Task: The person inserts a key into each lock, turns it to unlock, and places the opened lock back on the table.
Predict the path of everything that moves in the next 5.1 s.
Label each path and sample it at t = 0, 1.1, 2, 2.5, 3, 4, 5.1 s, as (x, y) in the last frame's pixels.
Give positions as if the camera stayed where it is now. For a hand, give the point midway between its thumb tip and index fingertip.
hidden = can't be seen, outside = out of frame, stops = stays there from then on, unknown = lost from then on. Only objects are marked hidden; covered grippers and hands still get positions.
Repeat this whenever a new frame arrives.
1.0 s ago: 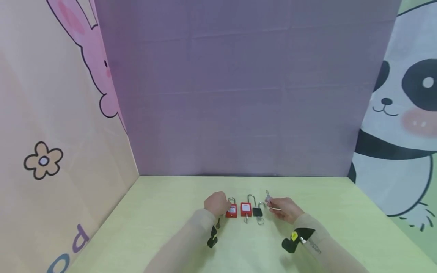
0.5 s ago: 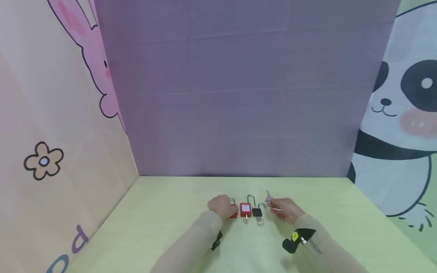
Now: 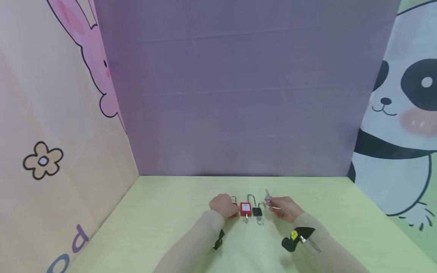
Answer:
red padlock with white label: (234, 209) (239, 194) stops
silver key on a ring: (268, 197) (269, 197) (269, 198) (269, 198) (270, 198) (243, 211) (242, 205)
left hand: (236, 208) (239, 191) (239, 193) (238, 193) (240, 193) stops
right hand: (269, 200) (269, 201) (270, 201) (270, 201) (270, 201) (245, 214) (241, 205)

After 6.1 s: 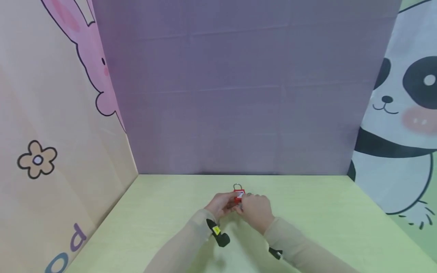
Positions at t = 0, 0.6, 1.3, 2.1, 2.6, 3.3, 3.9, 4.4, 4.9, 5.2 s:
right hand: (243, 207) (244, 209) (241, 207) (241, 187) (243, 184) (243, 181) (240, 181) (241, 183) (254, 182) (270, 185)

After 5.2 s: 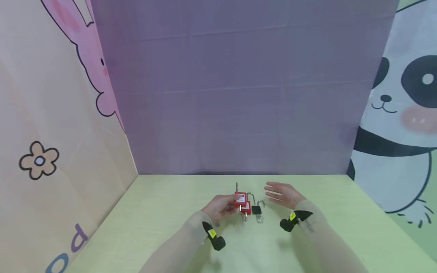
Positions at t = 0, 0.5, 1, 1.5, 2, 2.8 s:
red padlock with white label: (240, 198) (238, 199) (233, 199) (232, 202) stops
silver key on a ring: (240, 209) (239, 210) (232, 210) (230, 213) (231, 216) (230, 217)
left hand: (241, 197) (240, 198) (234, 196) (233, 200) stops
right hand: (270, 184) (282, 192) stops

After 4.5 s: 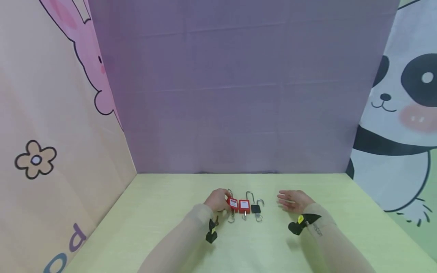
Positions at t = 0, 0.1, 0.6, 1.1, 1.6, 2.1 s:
left hand: (232, 204) (232, 204) (232, 206) (231, 205) (223, 193) (210, 193)

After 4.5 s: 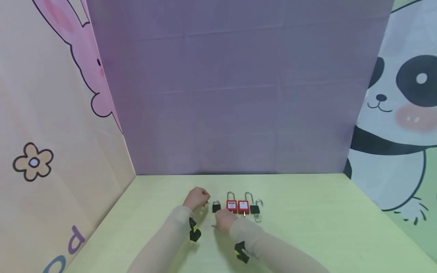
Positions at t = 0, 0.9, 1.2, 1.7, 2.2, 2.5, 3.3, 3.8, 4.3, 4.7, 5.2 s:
small black padlock: (216, 207) (216, 207) (216, 207) (216, 207) (216, 207) (216, 207) (219, 209) (218, 201) (227, 193) (231, 194) (233, 197)
small silver key: (214, 226) (245, 202) (263, 195) (271, 196) (269, 196) stops
left hand: (210, 197) (208, 197) (210, 197) (211, 197) (211, 198) (212, 200) (220, 208) (222, 202) (230, 192) (233, 193) (235, 197)
right hand: (220, 225) (247, 206) (262, 199) (270, 199) stops

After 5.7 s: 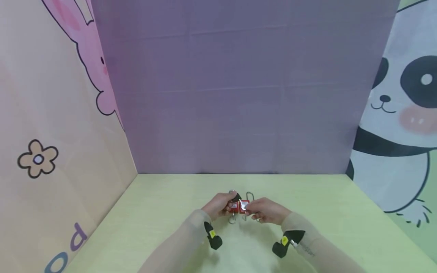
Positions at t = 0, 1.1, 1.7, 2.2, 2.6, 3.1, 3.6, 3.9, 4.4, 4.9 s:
right hand: (246, 208) (241, 205) (241, 203) (242, 203) (241, 205) (240, 206) (238, 205) (239, 204) (246, 193) (241, 189)

